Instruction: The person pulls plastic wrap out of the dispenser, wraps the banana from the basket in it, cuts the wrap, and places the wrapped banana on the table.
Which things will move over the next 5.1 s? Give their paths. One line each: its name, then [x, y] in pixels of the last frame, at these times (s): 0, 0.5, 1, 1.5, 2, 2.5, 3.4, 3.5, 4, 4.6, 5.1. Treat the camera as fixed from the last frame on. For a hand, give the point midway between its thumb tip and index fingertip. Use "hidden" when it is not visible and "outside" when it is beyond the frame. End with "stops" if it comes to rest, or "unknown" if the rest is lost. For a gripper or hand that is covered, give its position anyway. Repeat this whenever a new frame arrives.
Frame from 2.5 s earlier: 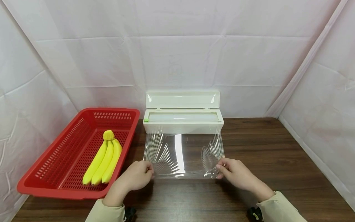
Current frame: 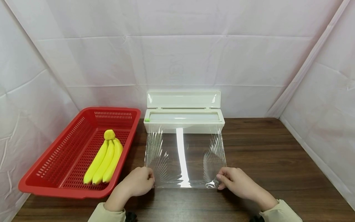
clear plastic wrap sheet: [186, 157] [186, 158] [186, 159] [185, 160] [186, 162] [186, 163] [187, 164] [188, 164] stops
left hand: [159, 180] [159, 181] [157, 183] [156, 185] [155, 187] [156, 188] [160, 195] [161, 196] [159, 199] [158, 201] [159, 203]
right hand: [219, 176] [220, 178] [220, 181] [220, 183] [221, 185] [222, 186] [224, 195] [224, 197] [225, 200] [226, 202] [224, 203]

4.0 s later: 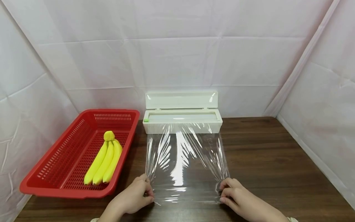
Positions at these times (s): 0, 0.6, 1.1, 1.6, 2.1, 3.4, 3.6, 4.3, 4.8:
left hand: [159, 198] [157, 200] [159, 202] [160, 203] [161, 203] [163, 181] [164, 177] [164, 170] [162, 167]

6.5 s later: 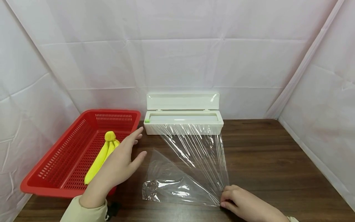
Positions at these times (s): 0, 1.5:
left hand: [150, 140] [136, 120]

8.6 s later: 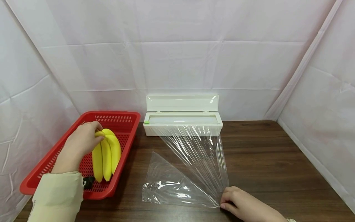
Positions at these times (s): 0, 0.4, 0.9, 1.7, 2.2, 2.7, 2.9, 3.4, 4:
bunch of yellow bananas: [106, 154] [105, 152] [104, 149] [103, 145] [102, 143] [104, 140] [105, 139] [106, 137] [109, 136]
left hand: [111, 134] [110, 132] [109, 129] [107, 125] [106, 122] [106, 119] [107, 118] [109, 115] [112, 115]

